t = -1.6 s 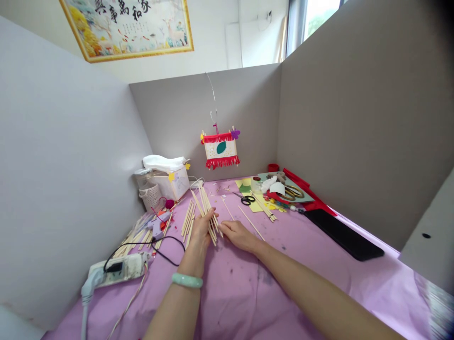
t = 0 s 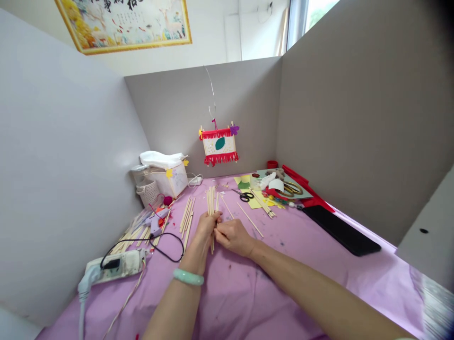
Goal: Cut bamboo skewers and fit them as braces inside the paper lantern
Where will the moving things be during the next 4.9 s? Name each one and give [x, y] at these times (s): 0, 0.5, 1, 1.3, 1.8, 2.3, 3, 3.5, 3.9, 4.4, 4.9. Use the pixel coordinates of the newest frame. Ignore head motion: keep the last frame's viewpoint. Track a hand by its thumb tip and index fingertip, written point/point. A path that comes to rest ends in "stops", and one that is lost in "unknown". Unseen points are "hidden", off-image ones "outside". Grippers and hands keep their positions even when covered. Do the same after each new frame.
bamboo skewer: [250, 220] [250, 220] [250, 220] [250, 218] [230, 219] [232, 222] [227, 227] [226, 228] [225, 230] [226, 229] [226, 220]
left hand: [223, 210]/[220, 216] [214, 207]/[215, 206] [219, 206]/[220, 205] [220, 207]/[220, 207] [222, 205]/[219, 210] [222, 204]/[221, 209] [226, 207]/[223, 214] [226, 207]/[223, 215] [228, 209]/[224, 217] [227, 209]/[224, 215] [224, 204]/[224, 208]
right hand: [217, 231]/[223, 240] [247, 207]/[245, 217] [257, 202]/[249, 202] [251, 220]/[251, 219] [231, 221]/[232, 221] [226, 218]/[230, 221] [227, 224]/[226, 231] [227, 223]/[224, 229] [227, 226]/[226, 233] [227, 224]/[226, 229] [226, 220]/[225, 226]

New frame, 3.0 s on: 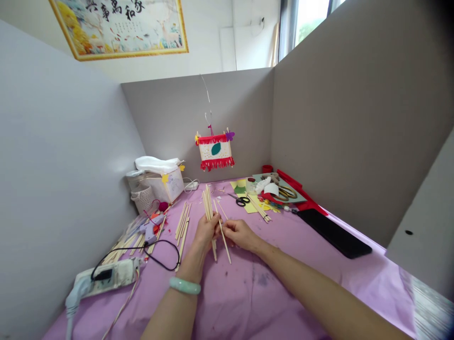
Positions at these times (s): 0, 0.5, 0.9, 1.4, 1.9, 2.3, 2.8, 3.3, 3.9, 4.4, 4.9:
bundle of bamboo skewers: [211, 221] [210, 223] [211, 223] [212, 223] [210, 216] [214, 215] [219, 219] [225, 223] [218, 219] [218, 209] [220, 210]
bamboo skewer: [223, 232] [223, 234] [221, 236] [222, 235] [222, 226] [225, 219] [231, 219] hidden hidden hidden hidden
left hand: [223, 213]/[219, 219] [222, 212]/[220, 221] [224, 215]/[220, 222] [223, 214]/[220, 220] [220, 210]/[220, 213] [223, 210]/[229, 214] [227, 214]/[228, 214] [236, 227]/[235, 220] [232, 211]/[227, 226] [225, 206]/[225, 213] [224, 208]/[227, 209]
right hand: [224, 230]/[222, 236] [223, 228]/[220, 235] [223, 231]/[222, 239] [223, 229]/[222, 235] [222, 226]/[221, 231] [220, 230]/[216, 228] [219, 232]/[216, 228] [222, 241]/[216, 231] [217, 241]/[215, 242] [217, 235]/[215, 238] [219, 233]/[215, 234]

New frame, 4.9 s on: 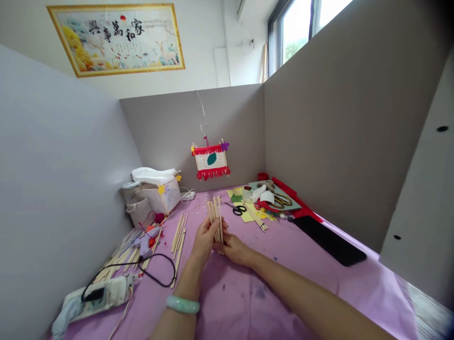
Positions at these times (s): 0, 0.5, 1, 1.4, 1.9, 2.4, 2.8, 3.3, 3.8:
left hand: [219, 219]/[223, 219] [219, 219]/[223, 224] [223, 220]/[224, 228] [224, 220]/[224, 229] [217, 217]/[222, 212] [216, 216]/[218, 215] stops
right hand: [215, 244]/[212, 246] [215, 240]/[209, 232] [216, 242]/[213, 237] [214, 243]/[213, 240] [216, 241]/[211, 243] [217, 240]/[213, 241] [217, 239]/[214, 244] stops

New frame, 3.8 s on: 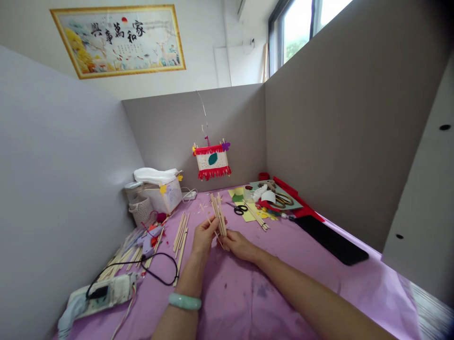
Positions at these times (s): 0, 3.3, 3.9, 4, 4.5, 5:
bundle of bamboo skewers: [219, 218] [181, 236] stops
bamboo skewer: hidden [195, 217] [210, 223] [212, 223] [213, 226] [222, 226]
bamboo skewer: hidden [192, 218] [207, 223] [209, 222] [211, 225] [220, 226]
left hand: [220, 219]/[222, 216] [200, 217]/[205, 228] [211, 217]/[213, 209] [213, 217]/[216, 212] [213, 218]/[214, 214] [227, 225]/[228, 227]
right hand: [220, 237]/[218, 245] [213, 249]/[206, 250] [217, 242]/[215, 248] [218, 244]/[215, 247] unknown

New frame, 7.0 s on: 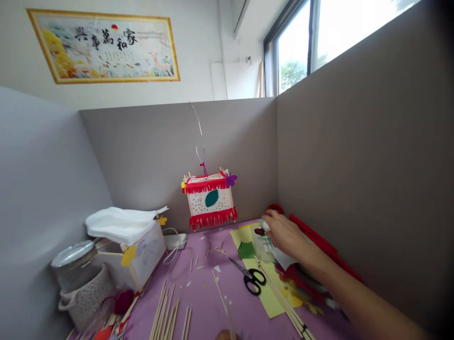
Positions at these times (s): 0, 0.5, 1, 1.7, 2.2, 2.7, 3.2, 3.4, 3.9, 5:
bamboo skewer: hidden [232, 282] [235, 253] [235, 291] [224, 300] stops
bamboo skewer: hidden [238, 286] [235, 256] [256, 222] [238, 239] [201, 270] [197, 305] [199, 299] [187, 301] [213, 283]
right hand: [272, 229]/[265, 223] [236, 310]/[245, 320] [239, 245]/[234, 258] [261, 213]/[261, 220] [240, 230]/[241, 241] [221, 274]/[224, 280] [191, 328]/outside [193, 321]/[198, 334] [200, 300]/[206, 326] [212, 274]/[217, 285]

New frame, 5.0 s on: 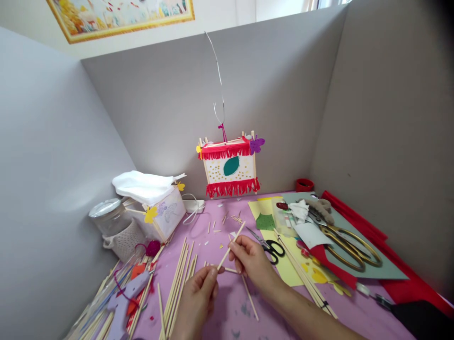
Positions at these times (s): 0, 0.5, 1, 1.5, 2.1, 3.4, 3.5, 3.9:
bamboo skewer: [229, 249] [205, 244] [197, 252] [194, 262] [179, 294] [170, 236] stops
left hand: [220, 265]/[224, 271] [195, 272]/[193, 270] [175, 272]/[176, 263] [171, 271]/[175, 264] [170, 252]/[174, 247] [153, 254]/[157, 258] [154, 253]/[159, 255] [157, 248]/[161, 251]
right hand: [229, 241]/[233, 252] [206, 235]/[211, 244] [205, 243]/[209, 246] [212, 253]/[213, 257] [178, 317]/[180, 326] [173, 240]/[173, 248] [172, 236]/[171, 245] [172, 231]/[171, 234]

